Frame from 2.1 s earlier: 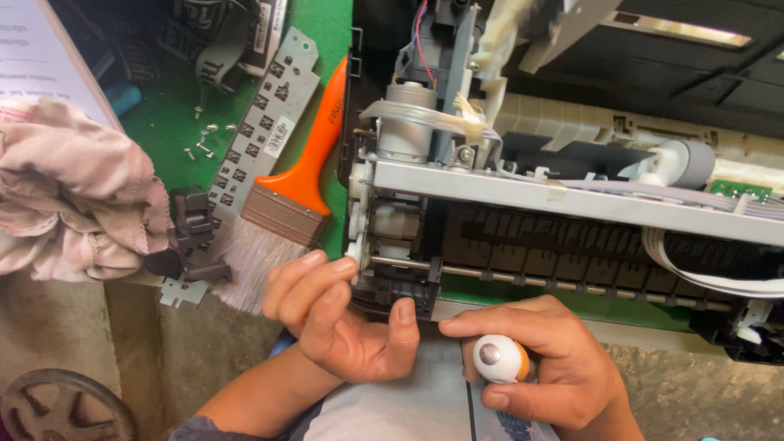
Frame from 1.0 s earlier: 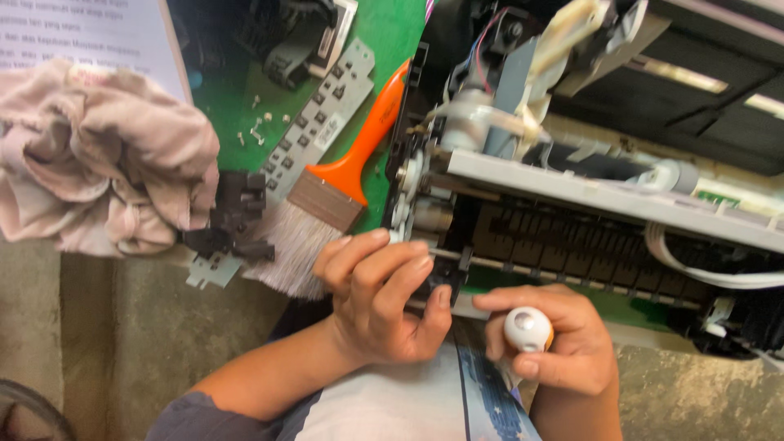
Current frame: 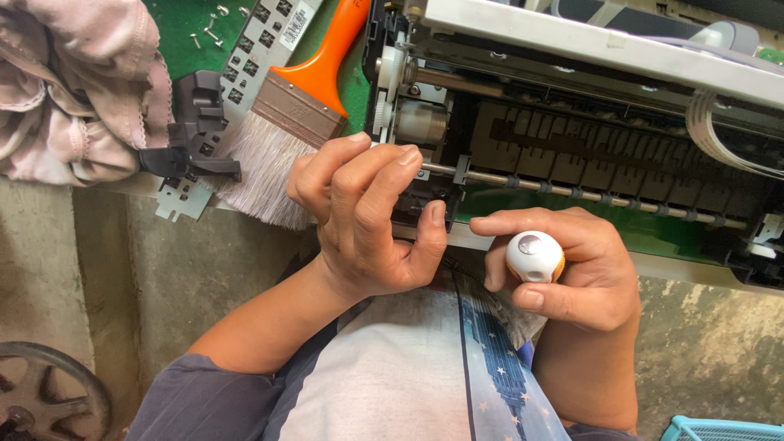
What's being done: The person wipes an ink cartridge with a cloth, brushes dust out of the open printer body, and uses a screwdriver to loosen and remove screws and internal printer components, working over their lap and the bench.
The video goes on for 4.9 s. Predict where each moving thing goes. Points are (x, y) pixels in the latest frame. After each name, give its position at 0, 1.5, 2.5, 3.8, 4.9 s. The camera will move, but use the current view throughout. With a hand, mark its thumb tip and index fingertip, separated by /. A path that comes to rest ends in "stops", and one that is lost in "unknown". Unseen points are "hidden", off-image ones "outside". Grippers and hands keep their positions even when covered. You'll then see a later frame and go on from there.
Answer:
orange and white screwdriver: (538, 258) (544, 273) (545, 273) (556, 287) (561, 288)
right hand: (526, 299)/(486, 225) (524, 315)/(486, 236) (523, 312)/(485, 236) (523, 329)/(492, 252) (531, 326)/(505, 255)

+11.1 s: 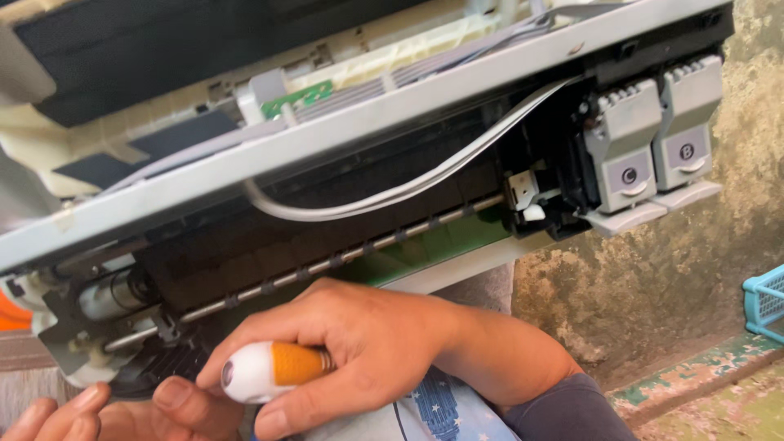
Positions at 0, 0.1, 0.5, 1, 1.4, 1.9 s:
right hand: (283, 424)/(241, 384) (281, 428)/(235, 386) (267, 437)/(230, 387) (270, 431)/(235, 383) (275, 439)/(237, 389) outside/(214, 393)

